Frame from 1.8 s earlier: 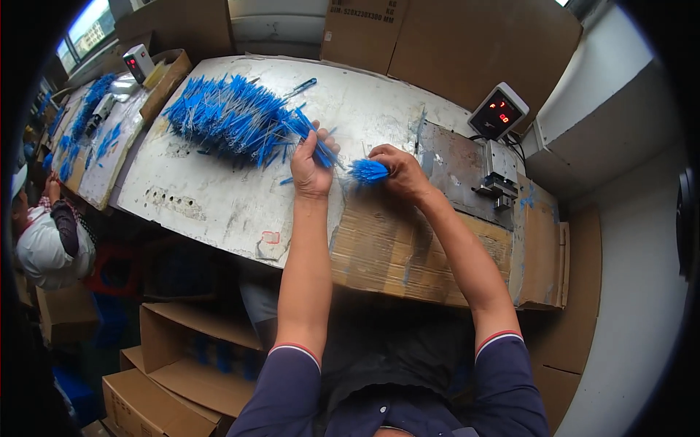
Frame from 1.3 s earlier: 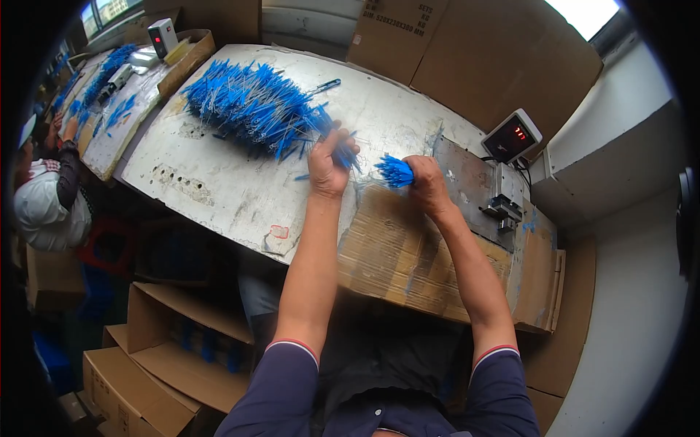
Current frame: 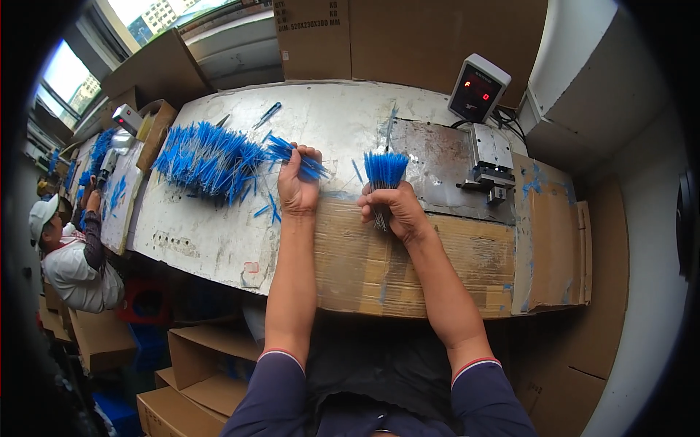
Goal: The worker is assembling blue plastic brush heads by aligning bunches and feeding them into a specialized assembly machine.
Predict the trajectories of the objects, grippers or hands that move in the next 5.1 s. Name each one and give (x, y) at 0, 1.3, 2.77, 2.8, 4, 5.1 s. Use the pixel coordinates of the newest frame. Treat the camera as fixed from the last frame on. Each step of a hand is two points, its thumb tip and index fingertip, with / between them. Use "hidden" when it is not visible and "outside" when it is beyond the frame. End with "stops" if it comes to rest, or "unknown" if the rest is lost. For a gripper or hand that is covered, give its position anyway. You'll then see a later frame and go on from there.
large bundle of blue-tipped brushes: (384, 181) (417, 166) (416, 166) (419, 166) (412, 168) (440, 168)
small bunch of blue-tipped brushes: (296, 158) (367, 177) (345, 163) (348, 164) (373, 171) (364, 172)
left hand: (294, 149)/(296, 144) (372, 170)/(378, 176) (352, 157)/(356, 159) (357, 160)/(361, 161) (383, 175)/(388, 170) (380, 173)/(381, 171)
right hand: (369, 196)/(366, 190) (393, 167)/(394, 169) (393, 180)/(394, 175) (393, 178)/(395, 175) (389, 170)/(390, 166) (418, 159)/(416, 161)

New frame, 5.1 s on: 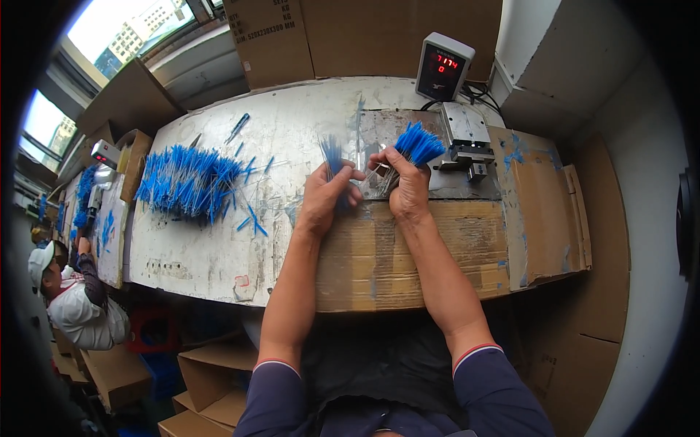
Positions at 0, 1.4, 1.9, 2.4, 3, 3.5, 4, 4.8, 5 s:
large bundle of blue-tipped brushes: (411, 153) (387, 155) (385, 156) (392, 156) (390, 158) (410, 160) (404, 151) (397, 155) (397, 155)
small bunch of blue-tipped brushes: (336, 169) (349, 172) (353, 171) (345, 168) (339, 166) (321, 165) (333, 170) (353, 178) (352, 177)
left hand: (351, 168)/(353, 166) (351, 167)/(363, 162) (360, 175)/(365, 167) (354, 170)/(358, 164) (355, 170)/(355, 165) (330, 159)/(330, 152) (333, 159)/(343, 156) (358, 170)/(366, 176) (356, 169)/(364, 171)
right hand: (388, 148)/(386, 150) (361, 166)/(364, 159) (362, 163)/(365, 162) (367, 162)/(370, 163) (362, 161)/(365, 161) (382, 152)/(378, 155) (377, 154)/(382, 148) (371, 159)/(375, 157) (373, 157)/(376, 156)

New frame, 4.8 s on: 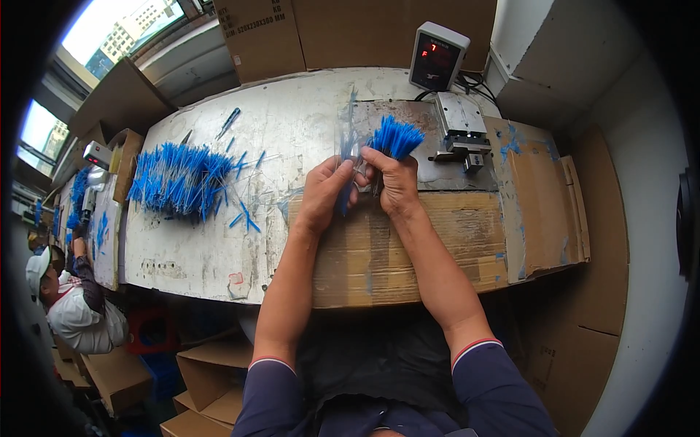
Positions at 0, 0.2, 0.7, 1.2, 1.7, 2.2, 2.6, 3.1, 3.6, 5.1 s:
large bundle of blue-tipped brushes: (392, 146) (392, 147) (396, 147) (419, 144) (400, 152) (361, 160) (386, 150) (385, 148) (418, 145) (395, 146)
small bunch of blue-tipped brushes: (347, 170) (346, 170) (347, 166) (316, 159) (312, 158) (316, 154) (287, 153) (329, 156) (329, 156) (351, 155)
left hand: (351, 163)/(359, 168) (349, 162)/(357, 163) (356, 169)/(359, 168) (318, 151)/(325, 154) (320, 151)/(324, 153) (327, 156)/(327, 158) (298, 148)/(301, 148) (340, 158)/(343, 154) (338, 156)/(341, 156) (348, 161)/(352, 159)
right hand: (364, 151)/(368, 149) (367, 148)/(369, 147) (369, 149)/(370, 148) (394, 137)/(394, 137) (376, 146)/(375, 142) (355, 164)/(354, 154) (352, 161)/(355, 153) (356, 156)/(362, 148) (389, 140)/(390, 142) (366, 151)/(370, 146)

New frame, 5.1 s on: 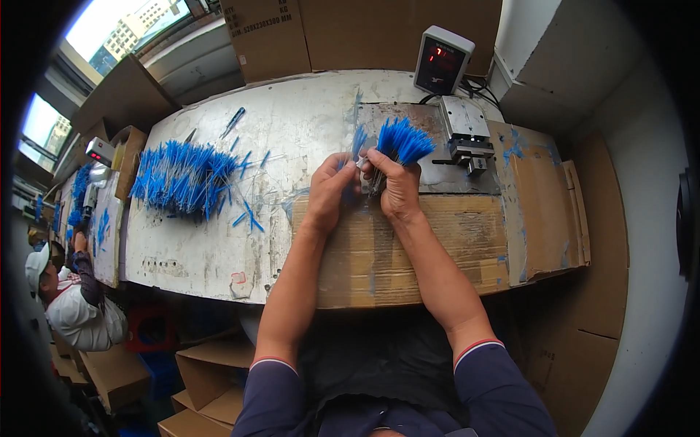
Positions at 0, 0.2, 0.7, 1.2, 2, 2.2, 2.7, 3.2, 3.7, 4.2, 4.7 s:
large bundle of blue-tipped brushes: (399, 149) (395, 148) (405, 147) (403, 147) (398, 147) (394, 145) (409, 141) (425, 142) (402, 144) (403, 146) (394, 146)
right hand: (371, 153)/(375, 148) (368, 154)/(370, 147) (373, 146)/(379, 143) (375, 148)/(380, 145) (368, 149)/(374, 147) (363, 153)/(371, 148) (381, 143)/(387, 140) (396, 138)/(401, 135) (371, 150)/(375, 144) (372, 150)/(377, 144) (363, 155)/(367, 149)

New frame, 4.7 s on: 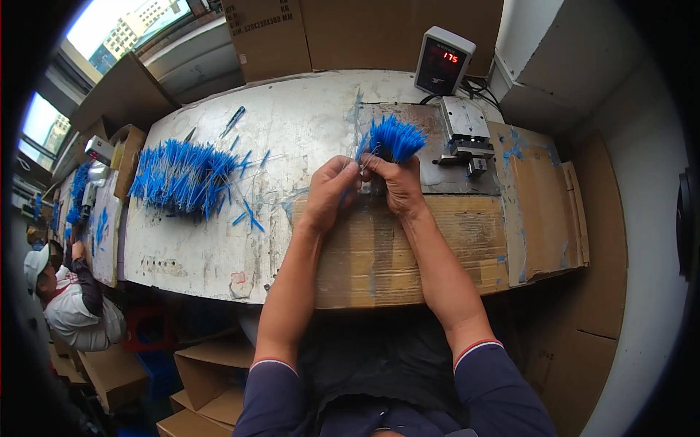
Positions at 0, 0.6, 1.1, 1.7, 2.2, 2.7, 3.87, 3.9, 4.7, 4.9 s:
large bundle of blue-tipped brushes: (395, 146) (394, 147) (392, 147) (388, 148) (426, 147) (402, 148) (417, 149) (420, 148) (404, 147) (402, 145)
small bunch of blue-tipped brushes: (358, 158) (355, 159) (358, 155) (355, 159) (353, 151) (348, 147) (363, 152) (362, 152) (371, 156) (370, 156)
left hand: (354, 164)/(358, 172) (351, 161)/(356, 170) (357, 165)/(360, 168) (354, 163)/(356, 166) (349, 160)/(352, 166) (347, 158)/(349, 160) (362, 166)/(361, 162) (361, 166)/(361, 162) (364, 167)/(365, 152) (364, 167)/(368, 153)
right hand: (364, 155)/(369, 148) (362, 157)/(366, 150) (366, 153)/(368, 153) (362, 160)/(363, 158) (404, 141)/(402, 140) (376, 150)/(376, 145) (388, 144)/(392, 146) (393, 142)/(397, 144) (374, 151)/(379, 149) (374, 151)/(379, 150)

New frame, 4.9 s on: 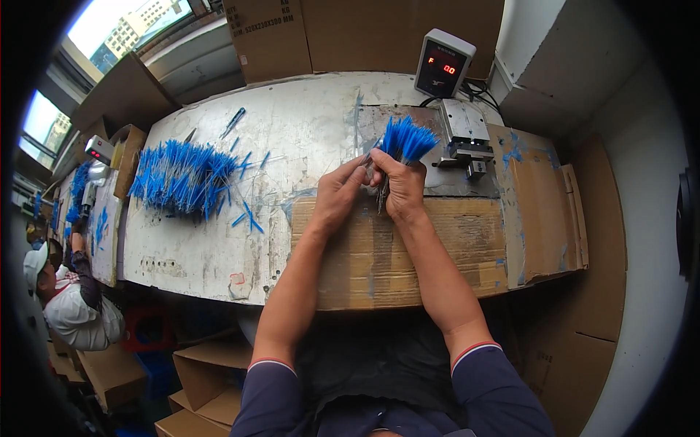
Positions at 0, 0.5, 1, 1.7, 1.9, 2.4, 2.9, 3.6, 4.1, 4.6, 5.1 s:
large bundle of blue-tipped brushes: (402, 147) (408, 147) (387, 154) (359, 165) (356, 167) (344, 172) (338, 177) (339, 187) (338, 193) (328, 180) (334, 178)
left hand: (364, 169)/(368, 155) (361, 166)/(369, 156) (354, 179)/(357, 165) (335, 192)/(329, 172) (337, 198)/(327, 176) (294, 149)/(314, 137) (309, 158)/(325, 133) (342, 168)/(336, 144) (357, 196)/(348, 154) (279, 153)/(287, 120) (316, 186)/(317, 172)
right hand: (374, 153)/(379, 152) (380, 150)/(385, 152) (369, 160)/(374, 155) (342, 191)/(337, 173) (340, 196)/(333, 171) (328, 197)/(324, 171) (317, 200)/(315, 177) (319, 201)/(318, 198) (318, 209)/(316, 205) (318, 206)/(316, 196) (322, 203)/(317, 186)

